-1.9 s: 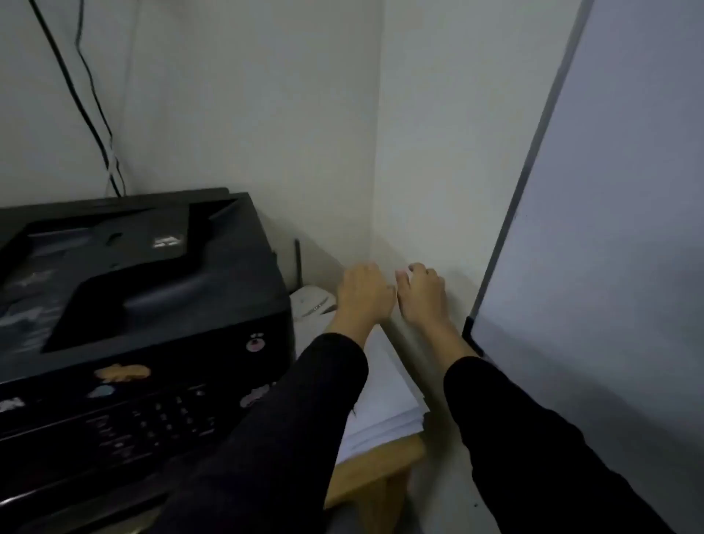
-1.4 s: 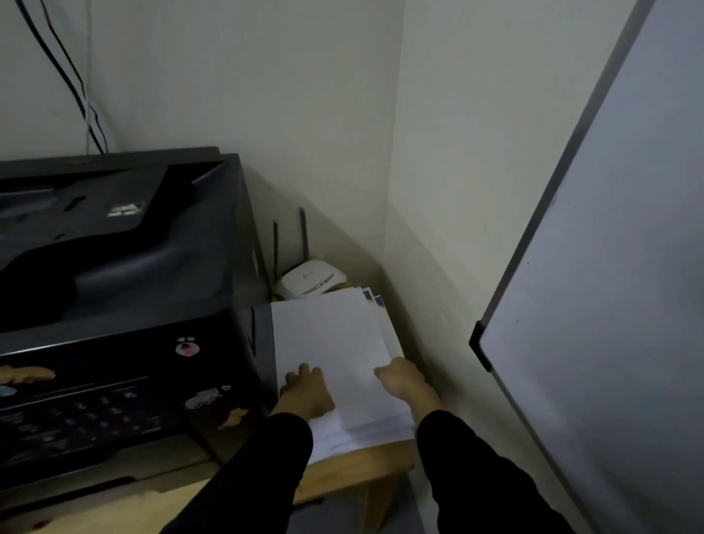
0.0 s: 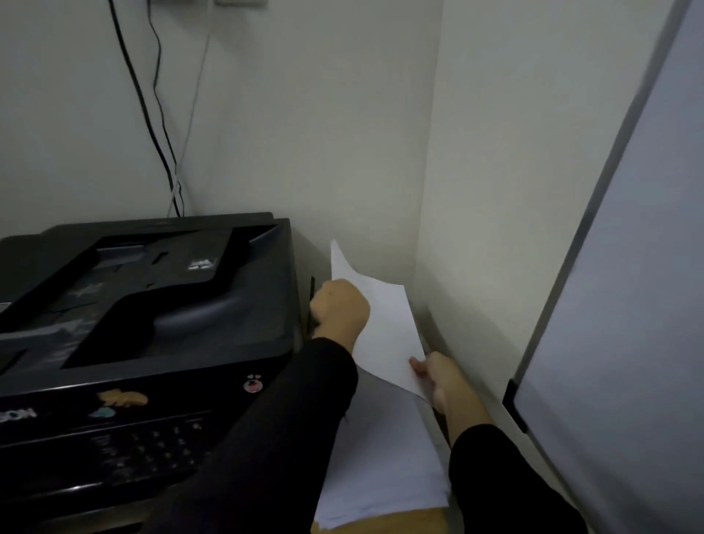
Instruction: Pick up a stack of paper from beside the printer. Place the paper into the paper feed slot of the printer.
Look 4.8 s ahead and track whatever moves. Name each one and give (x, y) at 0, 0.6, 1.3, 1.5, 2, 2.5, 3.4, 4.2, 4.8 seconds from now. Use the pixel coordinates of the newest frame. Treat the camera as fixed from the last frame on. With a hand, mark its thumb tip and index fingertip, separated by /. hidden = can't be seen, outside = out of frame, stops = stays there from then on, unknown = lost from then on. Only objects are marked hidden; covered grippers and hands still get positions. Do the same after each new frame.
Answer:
first stack of white paper: (380, 325) (140, 241) outside outside outside outside outside outside outside
left hand: (344, 299)/(337, 296) (106, 215)/(113, 218) outside outside outside outside outside outside outside
right hand: (409, 371)/(407, 372) (240, 258)/(234, 256) (30, 203)/(48, 178) (7, 221)/(44, 204) (13, 201)/(35, 183) (33, 216)/(60, 203) (29, 234)/(13, 237) (10, 283)/(42, 264) outside/(49, 348)

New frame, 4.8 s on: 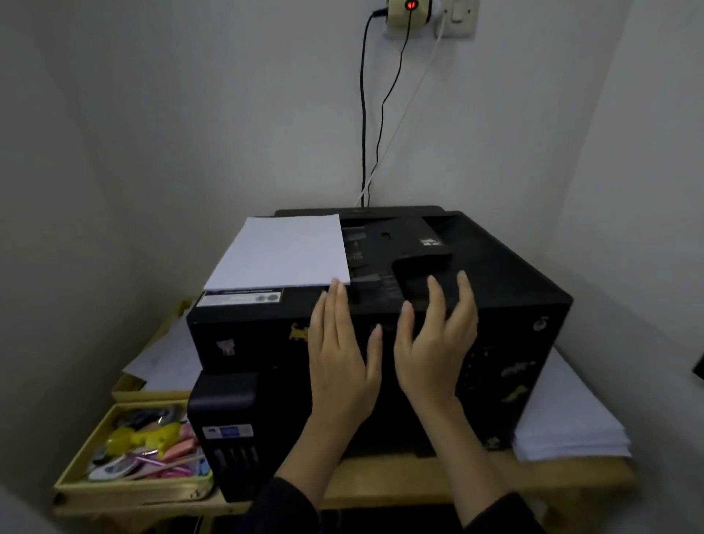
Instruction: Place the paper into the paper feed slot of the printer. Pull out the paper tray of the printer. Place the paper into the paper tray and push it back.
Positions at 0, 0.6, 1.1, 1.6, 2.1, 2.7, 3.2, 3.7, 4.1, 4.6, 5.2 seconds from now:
black upper paper tray with blue guides: hidden (380, 428) (380, 425) (384, 450) (387, 455) (393, 479) outside outside outside outside outside
left hand: (377, 325)/(339, 283) (348, 406)/(355, 430) (351, 406)/(368, 422) (350, 418)/(368, 452) (372, 428)/(312, 419) (381, 486)/(348, 474) outside outside outside (391, 453)/(344, 403) (287, 241)/(265, 241)
right hand: (412, 302)/(433, 280) (417, 410)/(408, 432) (416, 409)/(403, 417) (416, 424)/(402, 451) (418, 432)/(453, 428) (415, 483)/(429, 470) outside outside outside (430, 448)/(440, 445) (349, 241)/(348, 249)

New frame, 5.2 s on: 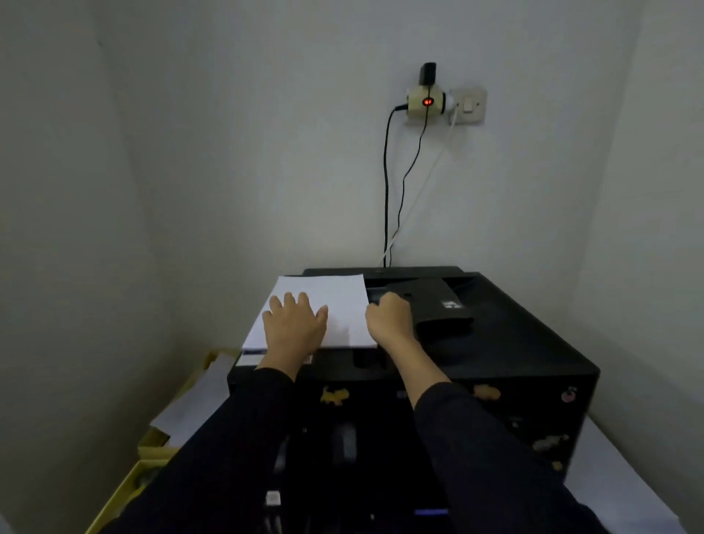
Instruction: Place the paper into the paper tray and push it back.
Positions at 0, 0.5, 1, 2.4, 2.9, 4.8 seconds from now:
first stack of white paper: (315, 310) (314, 311) (332, 275) (356, 250) (455, 435) outside
left hand: (321, 308)/(300, 306) (309, 314)/(290, 309) (295, 269)/(284, 269) (296, 262)/(289, 259) (372, 455)/(370, 440) outside

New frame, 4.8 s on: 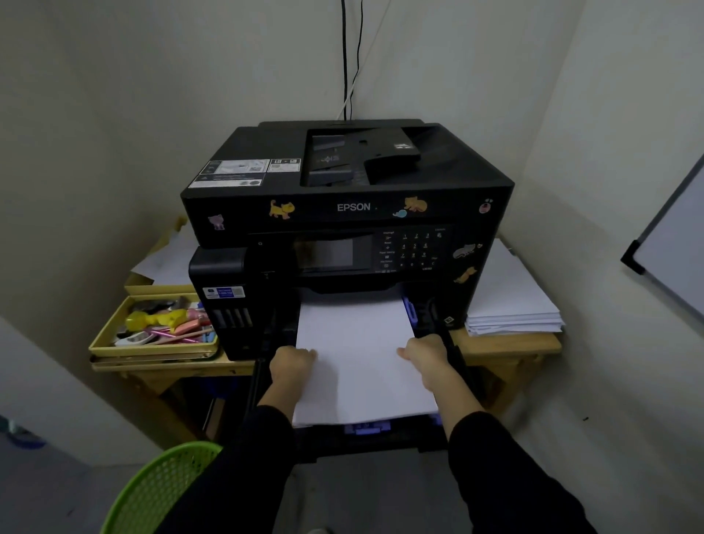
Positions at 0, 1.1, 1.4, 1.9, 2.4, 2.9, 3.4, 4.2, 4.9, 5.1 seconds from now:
black upper paper tray with blue guides: (361, 380) (361, 380) (361, 380) (367, 380) (358, 355) (358, 353) (360, 357) (354, 315) (356, 308) (358, 300)
left hand: (313, 354)/(308, 365) (336, 413)/(299, 353) (332, 421)/(303, 356) (362, 467)/(351, 370) (352, 409)/(347, 345) (356, 392)/(319, 333) (321, 356)/(238, 407) (306, 265)/(277, 331) (301, 254)/(285, 316) (306, 257)/(305, 290)
right hand: (408, 351)/(408, 353) (402, 412)/(405, 345) (402, 415)/(403, 352) (381, 468)/(374, 368) (382, 408)/(359, 345) (371, 380)/(388, 325) (411, 361)/(477, 374) (407, 271)/(441, 323) (408, 251)/(430, 308) (405, 250)/(417, 283)

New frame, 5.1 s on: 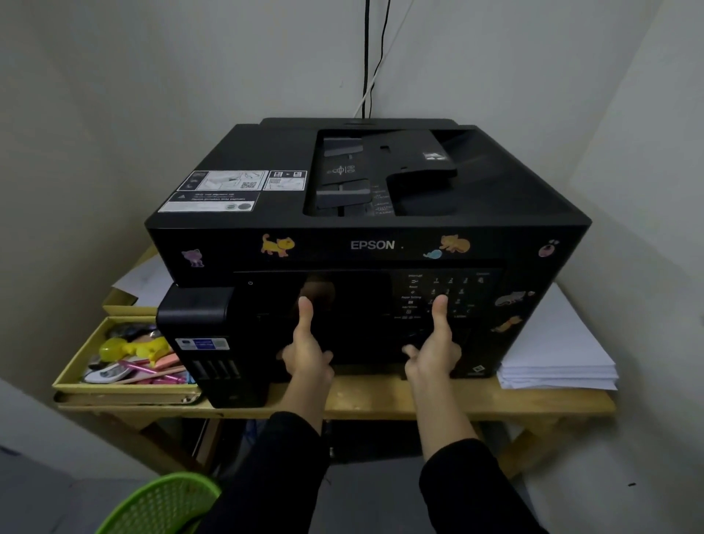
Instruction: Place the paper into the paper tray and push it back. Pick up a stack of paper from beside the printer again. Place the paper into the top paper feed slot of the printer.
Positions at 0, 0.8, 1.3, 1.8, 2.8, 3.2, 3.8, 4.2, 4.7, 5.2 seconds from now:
second stack of white paper: (556, 336) (556, 336) (556, 336) (523, 318) (554, 282) (577, 229) (428, 134) (308, 65) (268, 40) (265, 41)
left hand: (308, 297)/(307, 329) (408, 346)/(384, 359) (562, 347)/(549, 361) (529, 342)/(507, 326) (555, 281)/(514, 253) (582, 193)/(563, 187) (384, 111)/(370, 102) (260, 74)/(233, 59) (225, 95)/(198, 84) (195, 5)/(190, 16)
right hand: (435, 294)/(443, 327) (465, 340)/(485, 359) (579, 340)/(594, 340) (577, 330)/(578, 338) (598, 318)/(594, 325) (587, 277)/(576, 283) (487, 129)/(486, 135) (355, 89)/(361, 97) (306, 77)/(331, 76) (311, 27)/(324, 41)

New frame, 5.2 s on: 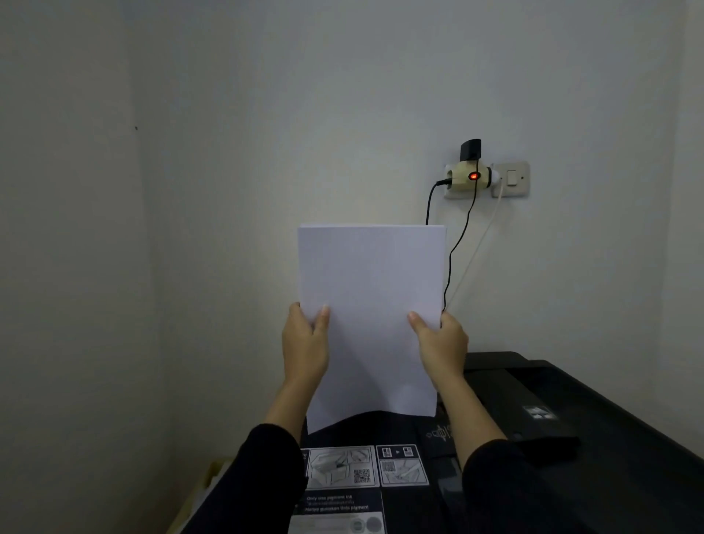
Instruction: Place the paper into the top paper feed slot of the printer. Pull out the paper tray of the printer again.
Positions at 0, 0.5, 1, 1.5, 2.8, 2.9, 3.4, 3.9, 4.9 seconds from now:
second stack of white paper: (372, 322) (370, 320) (367, 318) (365, 318) (373, 428) (379, 432) stops
left hand: (322, 305)/(312, 308) (327, 312)/(317, 314) (321, 326)/(308, 329) (308, 358)/(310, 372) (354, 393)/(324, 380) (387, 389)/(350, 369) outside outside outside
right hand: (412, 312)/(419, 317) (408, 318)/(415, 314) (405, 328)/(412, 325) (409, 355)/(414, 345) (423, 399)/(428, 391) (440, 397)/(444, 381) outside outside outside

